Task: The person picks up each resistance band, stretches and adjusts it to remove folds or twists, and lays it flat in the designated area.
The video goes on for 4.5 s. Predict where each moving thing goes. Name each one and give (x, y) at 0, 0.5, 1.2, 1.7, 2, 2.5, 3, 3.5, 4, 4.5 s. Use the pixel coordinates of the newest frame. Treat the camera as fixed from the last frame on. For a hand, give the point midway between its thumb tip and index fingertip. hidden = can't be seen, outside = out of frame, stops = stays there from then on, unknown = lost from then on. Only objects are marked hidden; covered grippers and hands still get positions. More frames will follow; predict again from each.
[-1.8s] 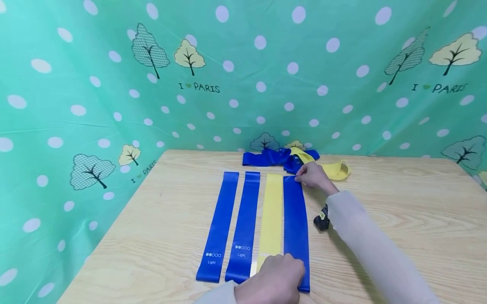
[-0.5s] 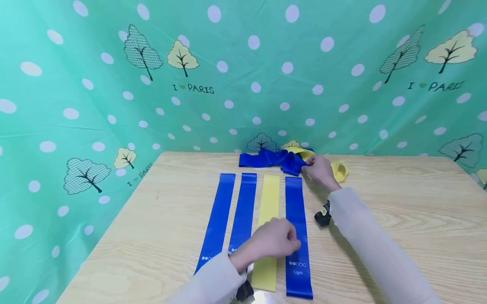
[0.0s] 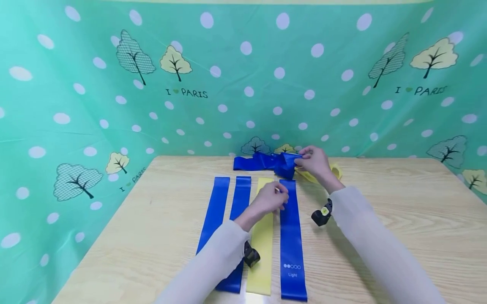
blue resistance band: (287, 164) (285, 170) (285, 172) (285, 173) (286, 171) (289, 169) (301, 171) (304, 181) (303, 191) (306, 201)
left hand: (286, 196) (279, 179) (276, 186) (275, 180) (275, 183) (278, 192) (289, 202) (296, 213) (298, 225) (306, 242)
right hand: (296, 158) (286, 170) (286, 196) (284, 172) (283, 165) (287, 160) (302, 155) (302, 156) (301, 159) (305, 158)

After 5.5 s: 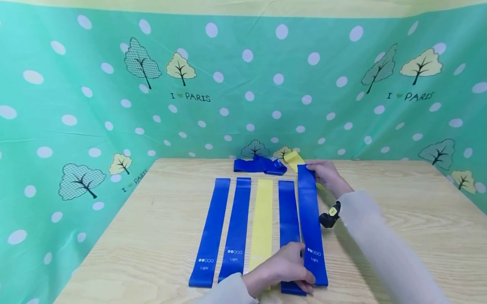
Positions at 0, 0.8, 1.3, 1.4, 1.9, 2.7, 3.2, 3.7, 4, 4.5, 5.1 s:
blue resistance band: (309, 219) (315, 225) (315, 227) (316, 230) (316, 230) (316, 234) stops
yellow resistance band: (294, 160) (294, 160) (294, 160) (294, 160) (294, 160) (294, 160) (294, 160) (315, 169) (319, 161) (323, 153) (322, 157)
left hand: (314, 272) (325, 281) (321, 293) (321, 296) (321, 292) (317, 285) (308, 242) (309, 204) (306, 191) (308, 176) (314, 178)
right hand: (305, 165) (308, 172) (308, 175) (307, 175) (307, 182) (311, 174) (321, 174) (319, 183) (318, 169) (319, 153) (315, 154)

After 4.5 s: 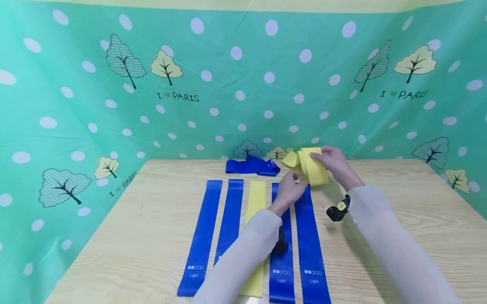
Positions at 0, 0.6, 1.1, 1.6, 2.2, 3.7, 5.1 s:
yellow resistance band: (310, 162) (308, 168) (306, 174) (307, 178) (306, 181) (309, 180) (303, 185)
left hand: (301, 178) (307, 180) (301, 182) (301, 185) (298, 187) (300, 174) (294, 190)
right hand: (312, 153) (308, 154) (307, 161) (307, 168) (307, 172) (309, 175) (304, 181)

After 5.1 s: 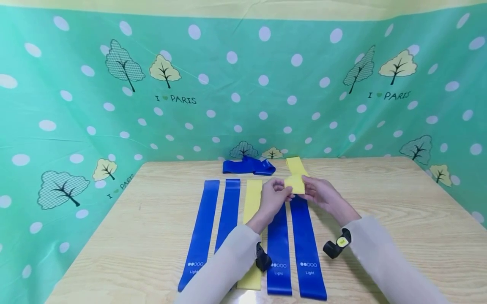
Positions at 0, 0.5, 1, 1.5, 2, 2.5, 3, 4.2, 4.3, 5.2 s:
yellow resistance band: (297, 177) (304, 180) (309, 180) (318, 195) (324, 216) (328, 232) (328, 232) (326, 237) stops
left hand: (289, 187) (295, 193) (308, 210) (327, 242) (338, 274) (337, 294) (342, 297) (285, 210) (276, 201) (241, 172)
right hand: (298, 179) (305, 175) (307, 163) (314, 159) (318, 166) (321, 184) (320, 180) (281, 168) (278, 167) (268, 166)

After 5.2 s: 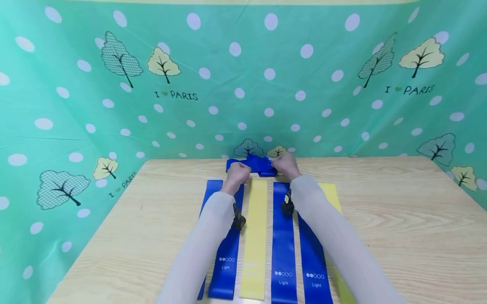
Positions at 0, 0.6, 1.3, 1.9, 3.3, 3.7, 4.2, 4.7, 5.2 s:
blue resistance band: (257, 165) (260, 161) (261, 162) (263, 168) (276, 158) (282, 161) (295, 168) (303, 180) (315, 193)
left hand: (245, 172) (250, 159) (254, 163) (254, 154) (265, 163) (271, 173) (288, 194) (295, 216) (295, 233)
right hand: (274, 165) (265, 155) (268, 155) (270, 170) (278, 150) (282, 149) (294, 150) (302, 148) (318, 144)

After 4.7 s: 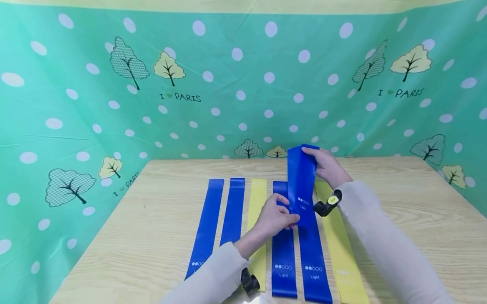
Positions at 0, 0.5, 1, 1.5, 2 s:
blue resistance band: (301, 178) (313, 190) (310, 192) (323, 206) (341, 219)
left hand: (294, 211) (294, 227) (292, 238) (310, 258) (339, 274)
right hand: (300, 147) (315, 144) (324, 147) (327, 155) (334, 164)

